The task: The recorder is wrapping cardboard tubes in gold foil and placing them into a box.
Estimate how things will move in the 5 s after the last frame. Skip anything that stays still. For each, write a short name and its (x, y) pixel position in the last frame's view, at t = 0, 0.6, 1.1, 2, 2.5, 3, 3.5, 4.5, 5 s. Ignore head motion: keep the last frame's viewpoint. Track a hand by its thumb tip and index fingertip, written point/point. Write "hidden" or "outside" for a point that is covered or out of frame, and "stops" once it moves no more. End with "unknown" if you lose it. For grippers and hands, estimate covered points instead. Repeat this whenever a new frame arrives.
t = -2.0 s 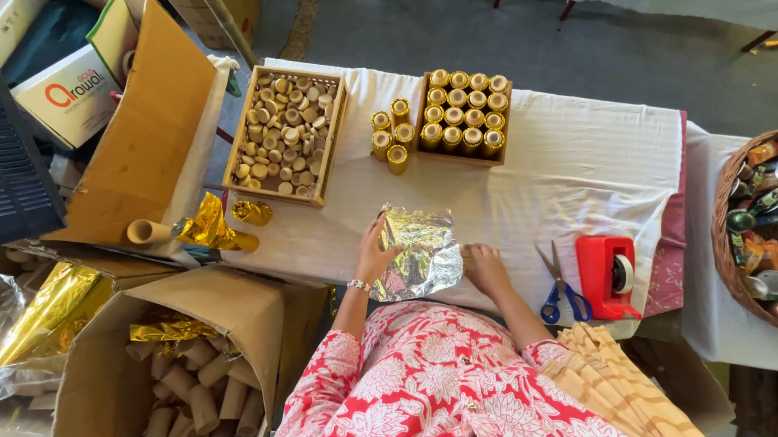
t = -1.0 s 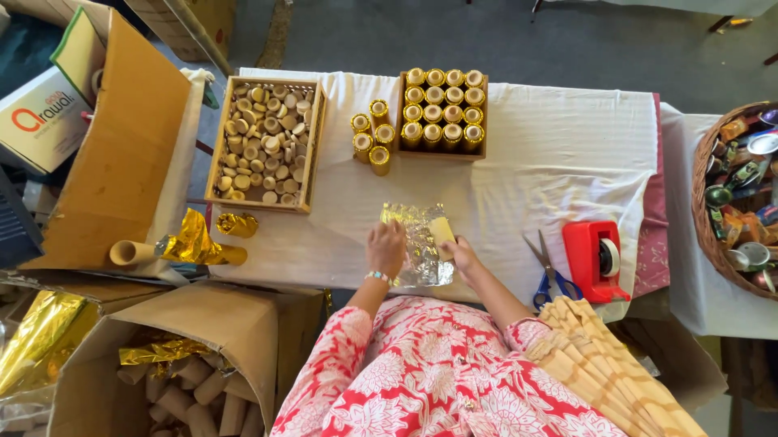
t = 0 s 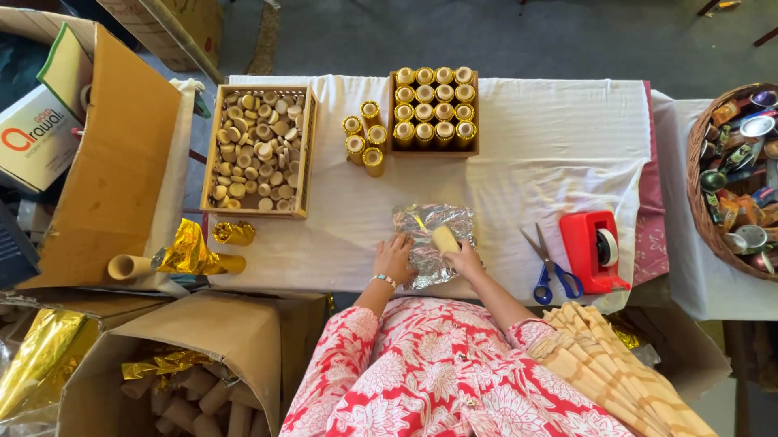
gold and silver foil sheet: (432, 245) (436, 231) (436, 229) stops
cardboard tube: (446, 243) (443, 244) (441, 246) (421, 254) stops
left hand: (415, 269)/(411, 238) (411, 279)/(412, 240) (409, 277)/(420, 248) (402, 283)/(399, 238) (398, 280)/(393, 250) (396, 275)/(398, 246) (400, 267)/(399, 244) stops
right hand: (443, 253)/(456, 241) (446, 259)/(448, 233) (451, 261)/(450, 235) (434, 267)/(431, 243) (430, 261)/(433, 243) (429, 266)/(431, 247) (431, 282)/(430, 245) (433, 263)/(431, 241) (436, 260)/(429, 241)

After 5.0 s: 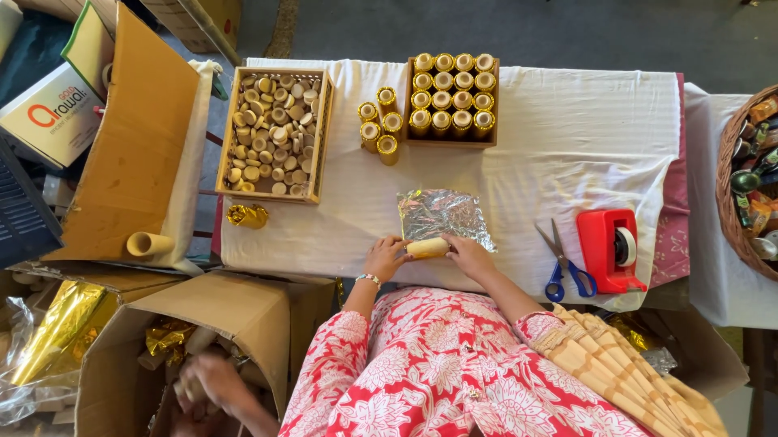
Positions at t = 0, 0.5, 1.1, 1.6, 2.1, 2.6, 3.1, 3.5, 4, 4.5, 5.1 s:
gold and silver foil sheet: (442, 222) (440, 226) (440, 226) (440, 225) (441, 230) (442, 232) (441, 229) (441, 227) (441, 227) (439, 229) (440, 239)
left hand: (412, 257)/(411, 241) (412, 256)/(410, 241) (415, 261)/(417, 250) (413, 254)/(415, 243) (415, 267)/(416, 247) (410, 257)/(402, 240) (414, 257)/(413, 240) (412, 250)/(411, 237) (401, 231)/(388, 217) (412, 254)/(409, 237) (412, 256)/(409, 239)
right hand: (447, 255)/(441, 235) (447, 253)/(441, 236) (448, 244)/(443, 234) (440, 254)/(432, 241) (444, 254)/(435, 239) (443, 256)/(434, 237) (441, 249)/(433, 231) (436, 252)/(428, 232) (436, 237)/(428, 227) (434, 238)/(425, 228) (440, 245)/(430, 230)

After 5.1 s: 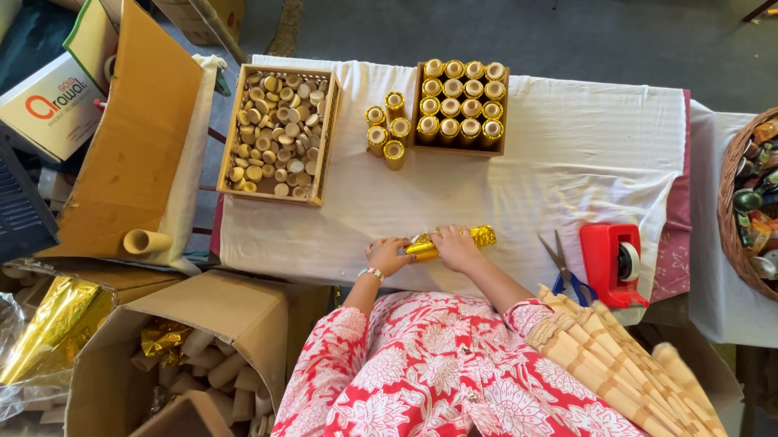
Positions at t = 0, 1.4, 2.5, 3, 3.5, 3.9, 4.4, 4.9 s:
gold and silver foil sheet: (442, 244) (444, 246) (443, 230) (446, 241) (448, 233) (449, 232) stops
cardboard tube: (425, 250) (428, 252) (430, 234) (433, 244) (434, 236) (433, 235) (433, 235) (441, 235)
left hand: (414, 260)/(411, 244) (418, 266)/(414, 240) (414, 246)/(419, 230) (417, 247)/(422, 237) (417, 250)/(425, 235) (417, 247)/(425, 232) (417, 247)/(424, 231) (427, 256)/(427, 222)
right hand: (443, 250)/(433, 235) (440, 259)/(436, 244) (439, 246)/(434, 223) (443, 252)/(439, 234) (443, 238)/(437, 228) (442, 254)/(430, 235) (439, 268)/(430, 238) (456, 258)/(462, 253)

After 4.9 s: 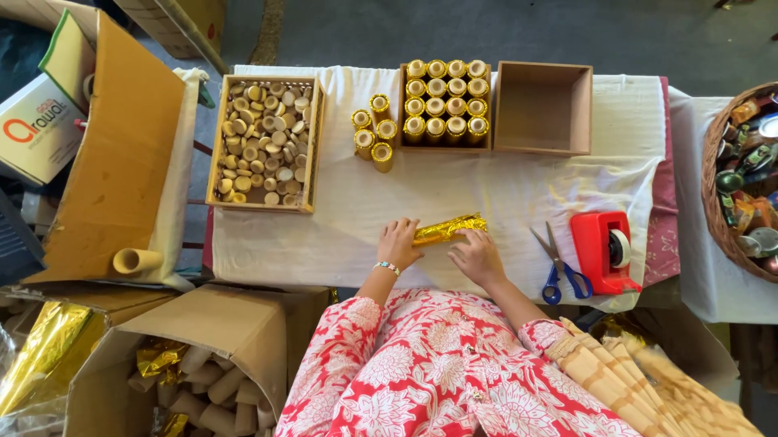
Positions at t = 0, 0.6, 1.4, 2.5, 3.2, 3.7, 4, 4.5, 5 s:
gold and silver foil sheet: (446, 229) (443, 231) (436, 240) (438, 243) (436, 239) (434, 240) (436, 242) (434, 234) (435, 243)
left hand: (420, 254)/(418, 220) (439, 252)/(435, 229) (419, 240)/(426, 231) (426, 238)/(434, 230) (428, 238)/(431, 230) (433, 237)/(432, 230) (431, 237)/(435, 233) (440, 234)/(429, 233) (320, 195)/(307, 189)
right hand: (449, 255)/(454, 250) (478, 247)/(482, 243) (449, 242)/(446, 231) (444, 239)/(450, 233) (442, 240)/(446, 234) (438, 242)/(442, 238) (439, 246)/(446, 242) (434, 250)/(436, 246) (436, 255)/(438, 250)

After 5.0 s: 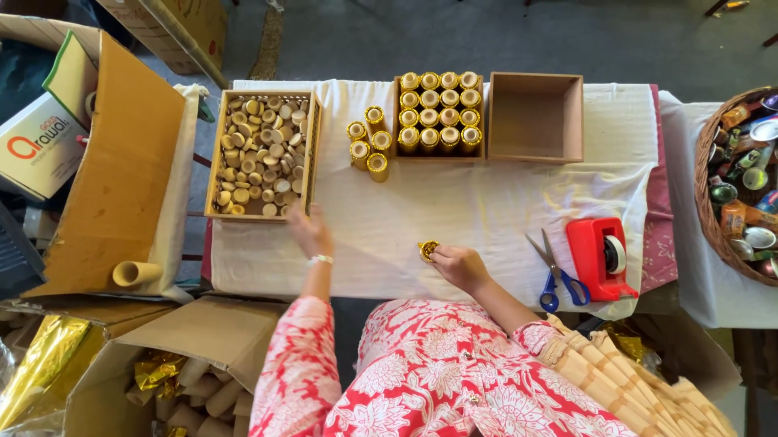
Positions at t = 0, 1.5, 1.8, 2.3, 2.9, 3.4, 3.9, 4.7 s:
small round cardboard cap: hidden hidden hidden (400, 229) (430, 245) stops
left hand: (315, 204)/(303, 199) (293, 205)/(284, 202) (280, 194)/(273, 192) (398, 230)/(397, 222) (432, 245)/(425, 231) (424, 242)/(428, 239) stops
right hand: (431, 263)/(432, 258) (432, 262)/(433, 257) (432, 263)/(433, 257) (431, 261)/(436, 258) (438, 262)/(439, 242) (431, 256)/(431, 239) (428, 255)/(433, 246) (433, 245)/(435, 242)

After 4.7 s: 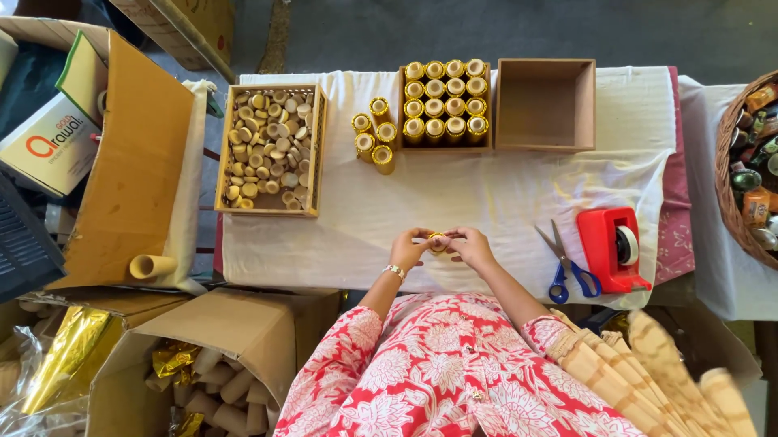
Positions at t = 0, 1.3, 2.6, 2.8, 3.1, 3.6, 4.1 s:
gold and silver foil sheet: (438, 243) (434, 240) (435, 242) (437, 228) (462, 189) (531, 107) (512, 77)
cardboard tube: (438, 243) (434, 240) (435, 242) (437, 228) (462, 189) (531, 107) (512, 77)
small round cardboard cap: (438, 242) (435, 240) (435, 241) (436, 226) (469, 182) (536, 102) (515, 74)
left hand: (436, 239)/(432, 235) (435, 241)/(431, 231) (434, 240)/(435, 234) (433, 226)/(435, 220) (429, 214)/(424, 208) (410, 250)/(414, 249) (405, 257)/(404, 255)
right hand: (441, 239)/(444, 236) (500, 156)/(526, 135) (463, 215)/(466, 184) (441, 245)/(435, 218) (459, 202)/(468, 177) (518, 115)/(534, 103) (503, 88)/(522, 71)

